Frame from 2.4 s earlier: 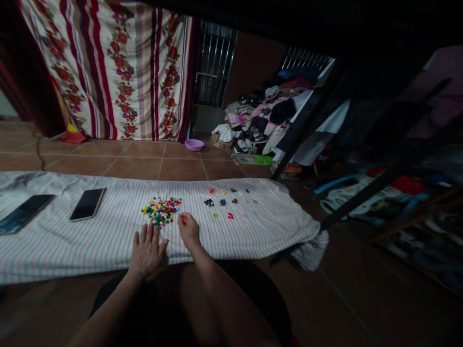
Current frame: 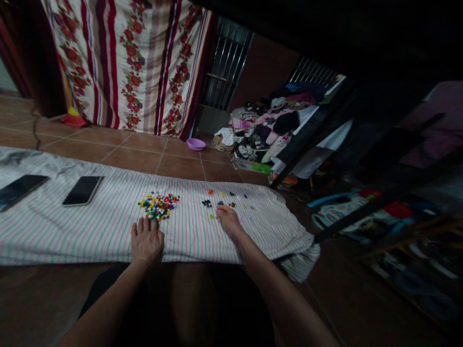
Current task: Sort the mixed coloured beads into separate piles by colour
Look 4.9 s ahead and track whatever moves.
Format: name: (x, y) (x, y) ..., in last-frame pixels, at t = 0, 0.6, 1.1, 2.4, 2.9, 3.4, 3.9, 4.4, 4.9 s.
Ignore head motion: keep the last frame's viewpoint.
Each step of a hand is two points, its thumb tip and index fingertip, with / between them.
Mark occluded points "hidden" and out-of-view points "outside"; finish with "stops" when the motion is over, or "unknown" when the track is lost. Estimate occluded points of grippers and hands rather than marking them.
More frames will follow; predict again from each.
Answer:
dark brown bead: hidden hidden hidden (167, 217) (174, 216) (181, 216) (236, 205) (235, 204) (232, 205)
right hand: (219, 211)/(215, 209) (236, 214)/(230, 207) (232, 212)/(228, 206) (168, 220)/(166, 218) (174, 220)/(172, 217) (184, 220)/(180, 217) (239, 206)/(234, 203) (238, 204)/(233, 203) (235, 206)/(230, 204)

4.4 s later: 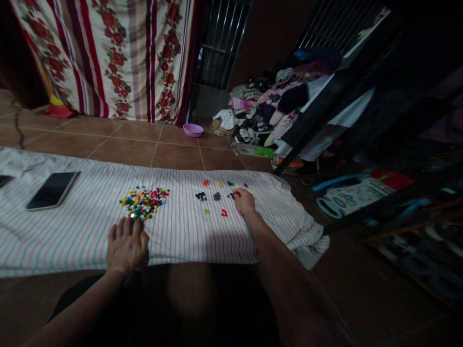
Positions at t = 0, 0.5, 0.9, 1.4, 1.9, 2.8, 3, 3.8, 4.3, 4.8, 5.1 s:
dark brown bead: hidden hidden hidden hidden hidden hidden hidden (158, 210) (159, 209) (158, 214) (185, 211)
left hand: (142, 233)/(139, 226) (142, 233)/(139, 224) (142, 233)/(139, 225) (142, 233)/(139, 225) (142, 233)/(139, 224) (141, 232)/(140, 222) (142, 232)/(140, 221) (140, 229)/(140, 223) (138, 223)/(134, 218) (140, 221)/(135, 218) (142, 222)/(136, 218)
right hand: (237, 195)/(231, 194) (233, 196)/(228, 195) (230, 197)/(226, 195) (233, 196)/(228, 192) (238, 201)/(235, 194) (169, 211)/(164, 208) (149, 219)/(150, 215) (159, 214)/(158, 209) (160, 213)/(158, 209) (160, 217)/(157, 213) (188, 214)/(186, 210)

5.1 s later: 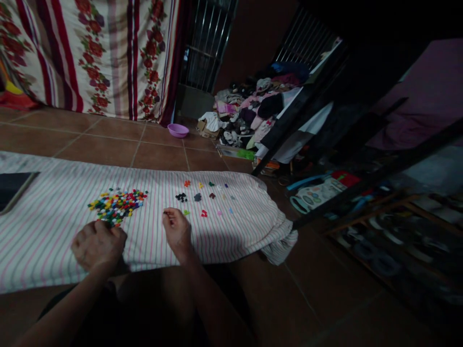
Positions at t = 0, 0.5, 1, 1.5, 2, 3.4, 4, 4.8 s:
dark brown bead: (163, 212) (213, 196) (214, 196) hidden hidden hidden hidden hidden
pale grey bead: hidden hidden hidden hidden hidden (139, 204) (145, 205) (218, 192)
right hand: (166, 215)/(164, 211) (216, 198)/(214, 197) (216, 199)/(213, 198) (185, 195)/(181, 195) (128, 216)/(121, 214) (142, 204)/(140, 202) (149, 208)/(146, 205) (221, 194)/(217, 192)

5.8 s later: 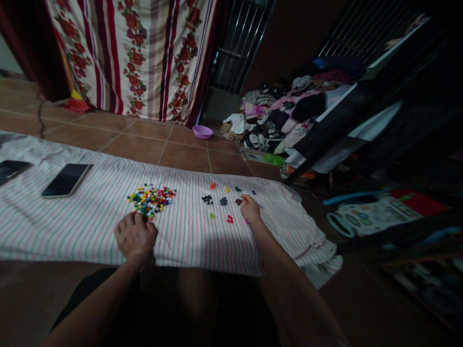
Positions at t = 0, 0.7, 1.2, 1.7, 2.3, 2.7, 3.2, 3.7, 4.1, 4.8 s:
beige bead: hidden hidden hidden hidden hidden hidden hidden (154, 193) (165, 201) (221, 207)
right hand: (244, 205)/(239, 196) (249, 204)/(246, 195) (244, 194)/(239, 187) (161, 211)/(156, 207) (156, 204)/(155, 203) (156, 201)/(155, 203) (157, 203)/(156, 203) (158, 198)/(154, 199) (167, 205)/(164, 202) (221, 211)/(218, 207)

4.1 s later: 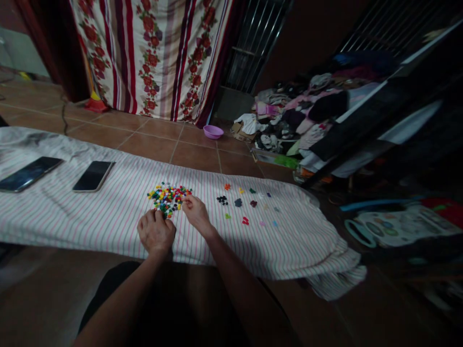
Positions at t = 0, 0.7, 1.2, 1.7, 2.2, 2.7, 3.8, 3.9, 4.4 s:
beige bead: (183, 200) (238, 209) (269, 209) (266, 206) stops
black bead: hidden hidden hidden hidden hidden hidden hidden (173, 210) (183, 205)
right hand: (184, 204)/(181, 201) (238, 213)/(234, 209) (272, 212)/(268, 210) (266, 210)/(264, 207) (266, 208)/(264, 205) (268, 205)/(265, 201) (175, 212)/(172, 208) (175, 212)/(172, 209) (186, 210)/(182, 205)

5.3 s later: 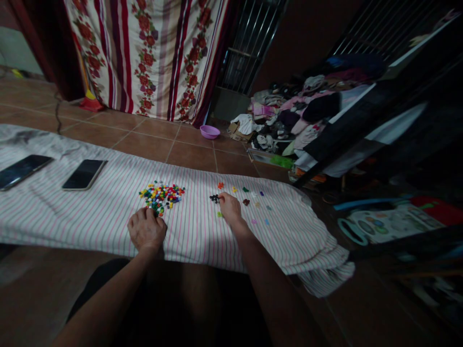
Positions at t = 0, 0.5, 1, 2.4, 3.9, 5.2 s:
left hand: (156, 217)/(154, 213) (156, 217)/(155, 213) (156, 217)/(155, 213) (156, 216)/(154, 214) (156, 217)/(154, 214) (164, 202)/(162, 201)
right hand: (222, 199)/(217, 198) (223, 200)/(217, 199) (211, 199)/(205, 197) (174, 203)/(170, 199) (206, 216)/(198, 212) (193, 235)/(186, 236)

